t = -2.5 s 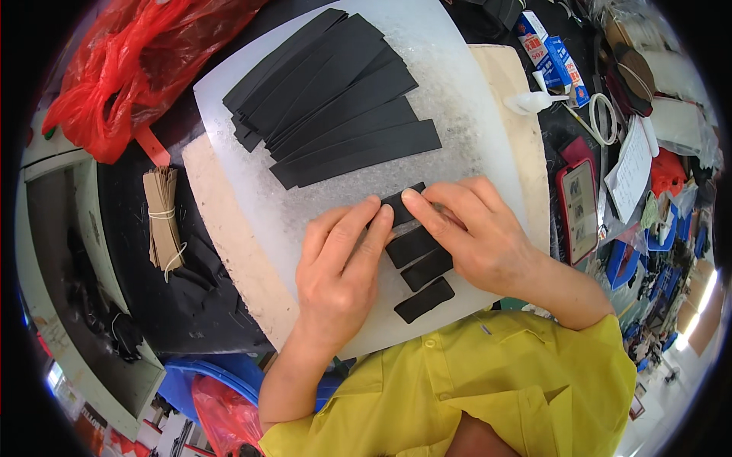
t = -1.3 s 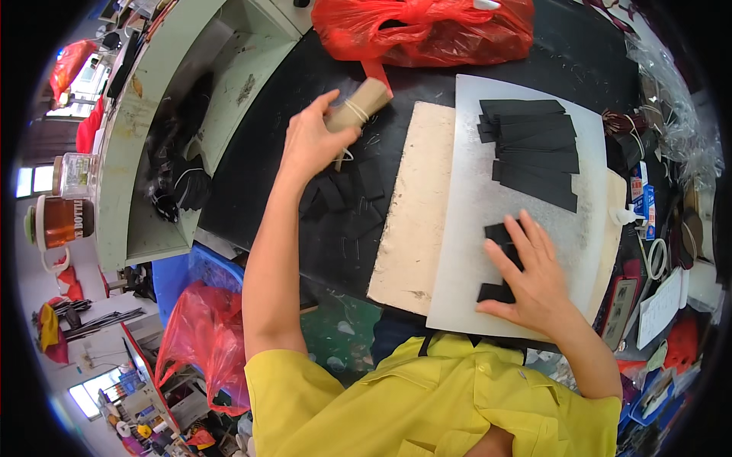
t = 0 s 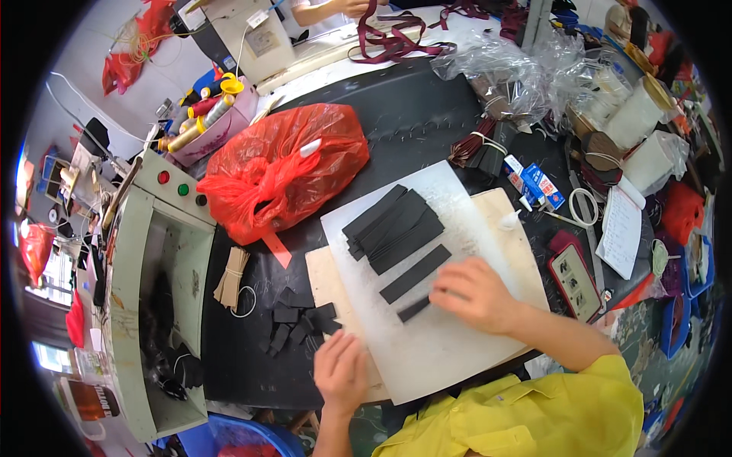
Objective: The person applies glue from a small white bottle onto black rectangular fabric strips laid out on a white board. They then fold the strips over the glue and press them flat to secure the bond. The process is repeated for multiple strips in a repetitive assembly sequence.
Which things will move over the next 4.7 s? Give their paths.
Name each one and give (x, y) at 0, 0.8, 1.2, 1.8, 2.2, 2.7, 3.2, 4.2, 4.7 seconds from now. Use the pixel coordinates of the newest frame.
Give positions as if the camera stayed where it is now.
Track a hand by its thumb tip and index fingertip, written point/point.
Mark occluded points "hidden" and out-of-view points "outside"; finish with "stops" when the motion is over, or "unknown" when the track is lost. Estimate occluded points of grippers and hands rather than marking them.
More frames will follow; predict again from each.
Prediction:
small white glue bottle: (510, 221) (510, 221) (510, 221) (510, 221) (510, 221) (510, 221) (510, 221) (527, 302) (493, 333)
black fabric strip: (424, 303) (462, 337) (462, 337) (462, 337) (462, 337) (462, 344) (460, 338) stops
black fabric strip: (415, 274) (427, 293) (450, 318) stops
black fabric strip: hidden hidden (406, 255) (421, 294) (436, 299) stops
black fabric strip: hidden hidden hidden (416, 261) (419, 282) stops
left hand: (358, 352)/(356, 339) (430, 350)/(413, 319) (457, 364)/(427, 323) (422, 312)/(399, 276) (446, 366)/(413, 310) (461, 381)/(422, 312) (454, 375)/(421, 298) (463, 416)/(449, 353) (467, 397)/(456, 374)
right hand: (452, 304)/(440, 295) (463, 302)/(457, 292) (429, 257)/(416, 249) (451, 291)/(432, 283) (485, 310)/(476, 297) (481, 359)/(476, 342) (505, 239)/(528, 194) (512, 315)/(515, 290) (509, 338)/(502, 320)

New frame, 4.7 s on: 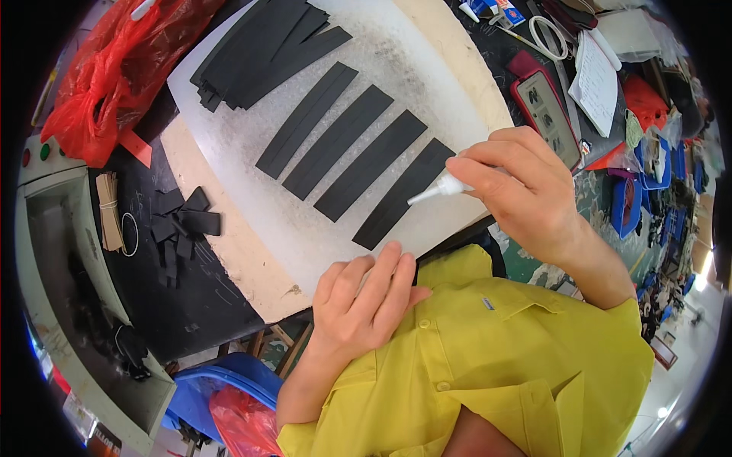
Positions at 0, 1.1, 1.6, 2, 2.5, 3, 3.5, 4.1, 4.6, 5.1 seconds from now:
small white glue bottle: (451, 184) (427, 196) (449, 167) (412, 160) (393, 158) (367, 140) (383, 101) (330, 107) (468, 13) (450, 21)
left hand: (426, 288)/(402, 256) (421, 270)/(402, 234) (420, 273)/(403, 240) (399, 259)/(362, 220) (403, 257)/(361, 211) (378, 240)/(330, 193) (375, 240)/(327, 191) (355, 210)/(304, 165) (331, 222)/(308, 200) (369, 247)/(357, 231)
right hand: (476, 191)/(463, 161) (464, 213)/(453, 193) (488, 189)/(462, 156) (458, 182)/(424, 146) (437, 176)/(416, 146) (406, 149)/(387, 125) (418, 120)/(389, 87) (372, 119)/(334, 88) (449, 24)/(455, 12) (444, 162)/(450, 145)

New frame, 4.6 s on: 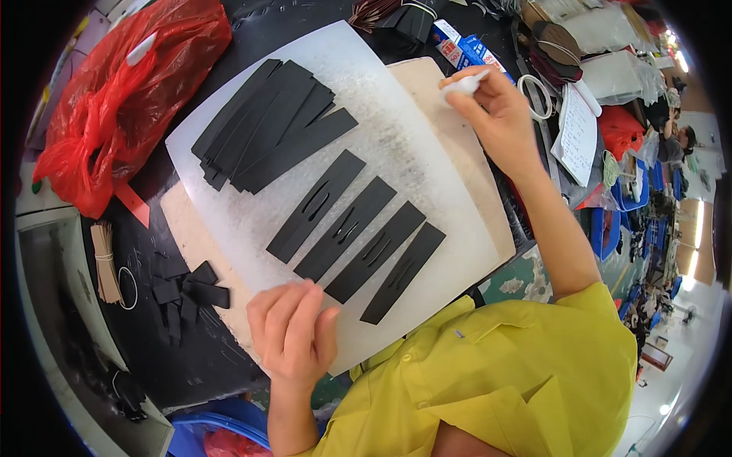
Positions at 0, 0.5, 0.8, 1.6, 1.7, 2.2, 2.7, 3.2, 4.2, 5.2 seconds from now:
small white glue bottle: (462, 88) (446, 99) stops
black fabric strip: (403, 273) (400, 272) (407, 271) (396, 294) (395, 293) (392, 292) (394, 289) (389, 298) stops
left hand: (338, 303)/(318, 286) (368, 317)/(358, 306) (369, 313)/(368, 309) (387, 316)/(389, 302) (384, 315)/(387, 300) (383, 312)/(386, 297) (399, 320)/(377, 303) (341, 293)/(333, 283) (370, 291)/(368, 271) (369, 302)/(365, 271)
right hand: (445, 103)/(450, 88) (435, 241)/(441, 227) (430, 247)/(429, 234) (435, 287)/(409, 279) (435, 288)/(406, 280) (433, 297)/(403, 280) (434, 304)/(404, 282) (417, 229)/(404, 216) (425, 262)/(392, 248) (415, 278)/(389, 254)

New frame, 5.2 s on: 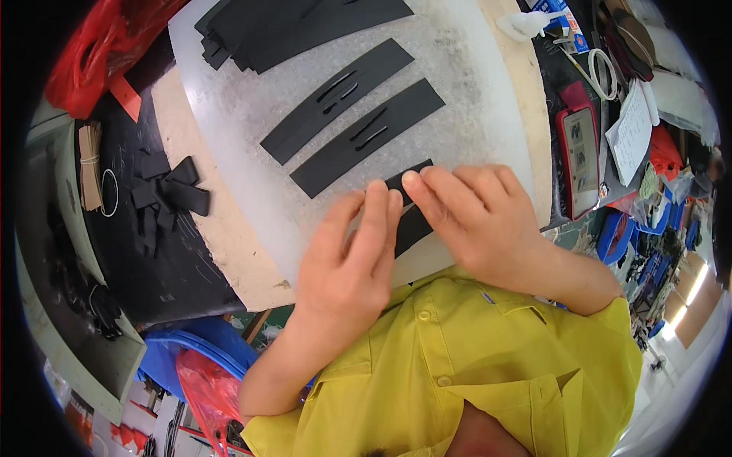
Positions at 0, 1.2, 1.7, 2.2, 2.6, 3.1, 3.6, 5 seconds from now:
black fabric strip: (406, 183) (398, 198) (398, 198) (398, 198) (398, 198) (398, 198) (398, 198) (394, 190)
black fabric strip: (367, 135) (374, 146) (376, 146) (383, 145) (370, 149) (370, 149) (370, 149) (356, 163)
black fabric strip: (335, 97) (335, 97) (335, 97) (335, 97) (333, 96) (336, 110) (350, 109) (343, 128)
left hand: (378, 234)/(382, 194) (363, 181)/(355, 159) (359, 183)/(365, 151) (354, 195)/(360, 156) (291, 161)/(290, 119) (312, 129)/(298, 119) (327, 153)/(333, 112) (195, 238)/(166, 229)
right hand: (440, 218)/(417, 179) (424, 166)/(399, 133) (433, 174)/(391, 136) (426, 185)/(396, 145) (410, 79)/(382, 51) (398, 93)/(375, 75) (417, 131)/(368, 96) (394, 237)/(343, 158)

